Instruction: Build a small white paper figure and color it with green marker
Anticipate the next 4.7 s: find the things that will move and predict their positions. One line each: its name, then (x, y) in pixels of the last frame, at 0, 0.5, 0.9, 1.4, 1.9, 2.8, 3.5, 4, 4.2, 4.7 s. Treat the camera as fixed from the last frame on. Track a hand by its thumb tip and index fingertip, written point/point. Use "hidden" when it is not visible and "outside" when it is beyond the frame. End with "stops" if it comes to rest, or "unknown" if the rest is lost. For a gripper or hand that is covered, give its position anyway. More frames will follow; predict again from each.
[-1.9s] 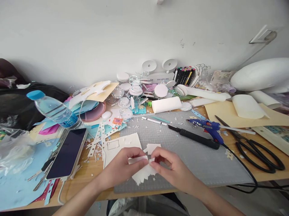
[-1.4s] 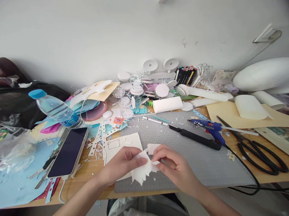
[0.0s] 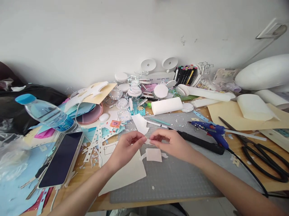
small white paper scrap: (148, 142) (149, 141) (151, 142) (149, 141) (150, 142) (157, 140) (158, 141) (157, 136) (154, 150) (155, 151)
folded white paper figure: (154, 155) (154, 155) (154, 155) (154, 155) (154, 155) (155, 156) (154, 147) (156, 157) (154, 160) (152, 166)
left hand: (147, 137)/(146, 143) (150, 141)/(150, 144) (151, 143)/(151, 149) (149, 140)/(151, 147) (152, 145)/(154, 148) (153, 156)/(152, 152) (148, 150)/(153, 151) (150, 158)/(152, 159) (150, 162)/(151, 165) (149, 170)/(148, 159)
right hand: (151, 141)/(151, 143) (154, 140)/(155, 142) (155, 141)/(154, 144) (155, 145)/(150, 143) (152, 145)/(151, 141) (158, 139)/(160, 140) (156, 139)/(159, 141) (157, 134)/(159, 136) (155, 149)/(157, 148) (155, 150)/(157, 150)

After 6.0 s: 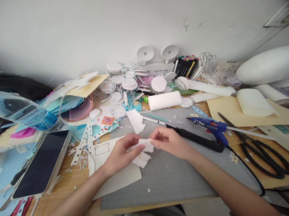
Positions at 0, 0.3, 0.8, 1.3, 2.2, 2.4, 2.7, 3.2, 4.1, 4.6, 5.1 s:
small white paper scrap: (150, 143) (149, 143) (147, 143) (147, 140) (146, 140) (146, 140) (147, 138) (148, 133) stops
blue hot glue gun: (215, 126) (215, 126) (215, 126) (215, 126) (215, 126) (215, 126) (215, 126) (215, 126) (242, 114) (179, 130) (173, 135)
right hand: (150, 141)/(153, 142) (149, 142)/(152, 143) (148, 142)/(152, 143) (148, 142)/(151, 141) (147, 142)/(150, 137) (146, 145)/(148, 141) (147, 139)/(151, 140) (193, 145)/(192, 142) (216, 124)/(228, 124) (175, 137)/(182, 142) (173, 140)/(174, 139)

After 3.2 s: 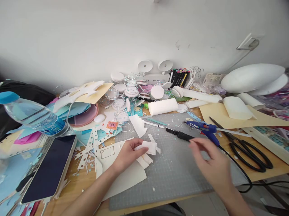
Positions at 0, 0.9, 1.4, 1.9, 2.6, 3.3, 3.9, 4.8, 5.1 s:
blue hot glue gun: (205, 128) (226, 116) (178, 131) (174, 136) (173, 136) (174, 136) (178, 134) stops
right hand: (191, 144)/(190, 142) (208, 126)/(218, 126) (175, 138)/(181, 143) (174, 141)/(174, 140) (175, 141)/(173, 139) (176, 140)/(178, 142) (178, 139)/(182, 143) (177, 138)/(181, 142) (179, 138)/(183, 143)

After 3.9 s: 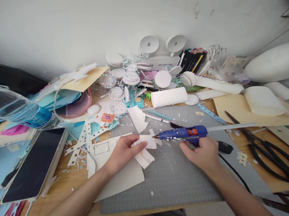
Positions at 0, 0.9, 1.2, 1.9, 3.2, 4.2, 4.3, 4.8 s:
blue hot glue gun: (186, 134) (185, 134) (187, 134) (268, 127) (244, 127) outside outside (221, 139)
long black craft knife: (206, 139) (206, 139) (206, 139) (206, 139) (205, 152) (198, 140) stops
left hand: (148, 141)/(147, 147) (148, 142)/(148, 147) (147, 141)/(147, 145) (146, 140)/(148, 142) stops
right hand: (185, 138)/(189, 143) (184, 137)/(188, 141) (186, 136)/(191, 143) (250, 132)/(252, 127) (215, 166)/(214, 161) outside outside (235, 149)/(245, 146)

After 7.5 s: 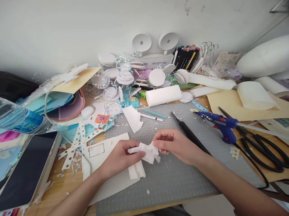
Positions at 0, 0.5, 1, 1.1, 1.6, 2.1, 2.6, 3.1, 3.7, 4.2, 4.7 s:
small white paper scrap: (153, 146) (150, 148) (150, 148) (150, 148) (149, 146) (149, 146) (148, 143) (147, 143) (146, 141) (146, 140) (145, 139)
folded white paper figure: (144, 157) (144, 159) (145, 159) (145, 159) (143, 157) (143, 157) (143, 154) (141, 153) (141, 151) stops
left hand: (146, 153)/(146, 157) (147, 154)/(147, 158) (147, 154)/(145, 162) (147, 153)/(144, 163) (144, 149)/(143, 159) (144, 148)/(143, 158) (143, 146)/(143, 155) (143, 142)/(144, 152) stops
right hand: (153, 144)/(155, 146) (149, 147)/(153, 149) (148, 148)/(154, 148) (147, 147)/(153, 148) (148, 144)/(151, 147) (150, 145)/(153, 147) (151, 144)/(155, 146) (149, 144)/(156, 147) (150, 141)/(156, 145) (151, 140)/(156, 144) (154, 138)/(157, 132)

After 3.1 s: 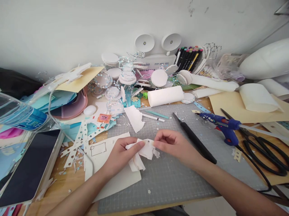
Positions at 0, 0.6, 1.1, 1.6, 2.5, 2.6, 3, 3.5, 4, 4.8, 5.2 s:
small white paper scrap: (149, 143) (149, 141) (148, 139) (148, 139) (142, 137) (142, 136) (138, 133) (141, 133) (144, 133) (146, 135) (149, 143)
folded white paper figure: (143, 152) (143, 150) (144, 150) (144, 150) (141, 151) (141, 151) (140, 149) (143, 146) (146, 143) (146, 145) (147, 153)
left hand: (145, 142)/(146, 152) (144, 140)/(145, 150) (145, 142)/(146, 152) (144, 141)/(147, 151) (142, 140)/(143, 150) (142, 140)/(143, 150) (140, 137)/(140, 149) (139, 136)/(143, 150) (137, 139)/(146, 151) (146, 145)/(148, 152) (146, 148)/(143, 157)
right hand: (151, 144)/(158, 147) (152, 140)/(158, 145) (153, 140)/(158, 144) (156, 138)/(160, 132) (174, 119)/(177, 118) (176, 117)/(177, 119) (168, 128)/(167, 140) (153, 153)/(149, 154) (154, 142)/(158, 145) (150, 141)/(154, 145) (150, 140)/(151, 142)

